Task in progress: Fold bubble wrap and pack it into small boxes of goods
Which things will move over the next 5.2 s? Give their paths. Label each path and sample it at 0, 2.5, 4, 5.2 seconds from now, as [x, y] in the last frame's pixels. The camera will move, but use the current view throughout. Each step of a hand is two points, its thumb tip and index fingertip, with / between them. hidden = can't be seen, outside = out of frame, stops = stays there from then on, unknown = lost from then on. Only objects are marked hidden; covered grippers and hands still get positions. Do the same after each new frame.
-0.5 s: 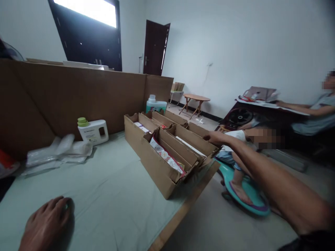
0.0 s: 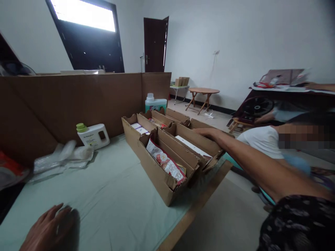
small cardboard box with red-and-white pouch: [164, 167] [164, 167] [164, 167] [85, 189]
left hand: [66, 220]/[68, 212] [32, 182]/[18, 167] outside [19, 250]/[23, 217]

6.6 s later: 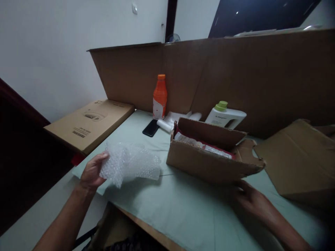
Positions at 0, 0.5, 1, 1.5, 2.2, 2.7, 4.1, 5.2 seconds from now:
bubble wrap strip: [119, 165] [130, 213] [147, 177] [152, 179] [144, 173] [144, 173] [144, 173] [145, 169]
bubble wrap strip: [139, 165] [162, 210] [193, 204] [225, 222] [219, 217] [187, 223] [170, 225] [167, 208]
right hand: [228, 188]/[228, 186] [178, 220]/[170, 182] [215, 206]/[216, 194] [245, 218]/[250, 215] [190, 203]/[185, 194] [200, 220]/[199, 210] [210, 215]/[204, 213] [168, 185]/[164, 173]

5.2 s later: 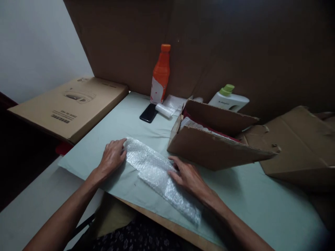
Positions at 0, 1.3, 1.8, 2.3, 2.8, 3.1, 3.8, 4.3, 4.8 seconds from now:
small cardboard box with red-and-white pouch: [215, 139] [215, 139] [215, 139] [215, 139] [215, 139] [215, 139] [215, 139] [215, 139] [219, 145]
bubble wrap strip: [147, 157] [155, 147] [155, 148] [155, 150] [150, 164] [148, 162] [148, 177] [187, 194] [287, 124]
bubble wrap strip: [170, 193] [159, 185] [161, 184] [155, 173] [153, 186] [148, 177] [149, 179] [186, 195] [285, 126]
left hand: [124, 150]/[127, 140] [146, 202]/[154, 182] [150, 200]/[155, 177] [148, 179]/[142, 157] [145, 196]/[151, 176] [144, 177]/[145, 163] [142, 186]/[139, 172] [178, 196]/[161, 160] [197, 151]/[208, 152]
right hand: [170, 172]/[166, 160] [174, 188]/[162, 182] [170, 184]/[163, 180] [167, 199]/[158, 187] [165, 194]/[158, 183] [159, 187]/[152, 178] [154, 174]/[149, 170] [201, 205]/[187, 185] [309, 133]/[294, 118]

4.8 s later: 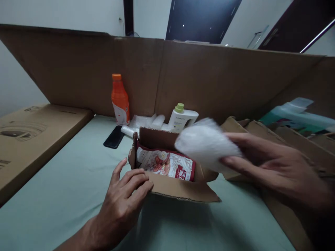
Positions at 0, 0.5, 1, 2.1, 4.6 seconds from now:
small cardboard box with red-and-white pouch: [170, 167] [168, 159] [168, 159] [162, 174] hidden
bubble wrap strip: [207, 145] [160, 162] [168, 156] [168, 156] hidden
bubble wrap strip: [208, 146] [161, 163] [169, 156] [169, 156] hidden
left hand: [144, 185]/[155, 183] [147, 169]/[156, 163] [142, 176]/[134, 154] [124, 225]/[112, 171] unknown
right hand: [216, 156]/[209, 140] [167, 165]/[169, 162] [189, 182]/[191, 170] [178, 197]/[180, 180] [111, 192]/[112, 187]

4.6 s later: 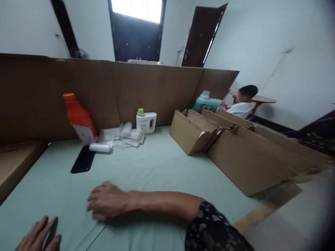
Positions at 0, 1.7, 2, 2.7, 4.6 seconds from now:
small cardboard box with tissue packs: [193, 132] hidden hidden [152, 178] [130, 176]

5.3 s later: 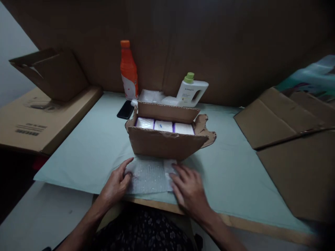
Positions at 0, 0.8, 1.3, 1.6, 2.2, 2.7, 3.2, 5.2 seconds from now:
bubble wrap sheet: [151, 176] [162, 176] [165, 177] [142, 179] [142, 175] [141, 175] [147, 180] [167, 124]
left hand: [132, 171]/[134, 157] [145, 192]/[149, 175] [152, 196]/[154, 181] [148, 189]/[142, 165] [125, 174]/[127, 157] [122, 175]/[118, 167] [124, 180]/[124, 174] [124, 132]/[122, 108]
right hand: [175, 178]/[170, 175] [208, 187]/[205, 177] [209, 181]/[211, 182] [159, 202]/[160, 180] [156, 178]/[152, 171] [169, 172]/[171, 169] [164, 181]/[164, 163] [222, 139]/[218, 133]

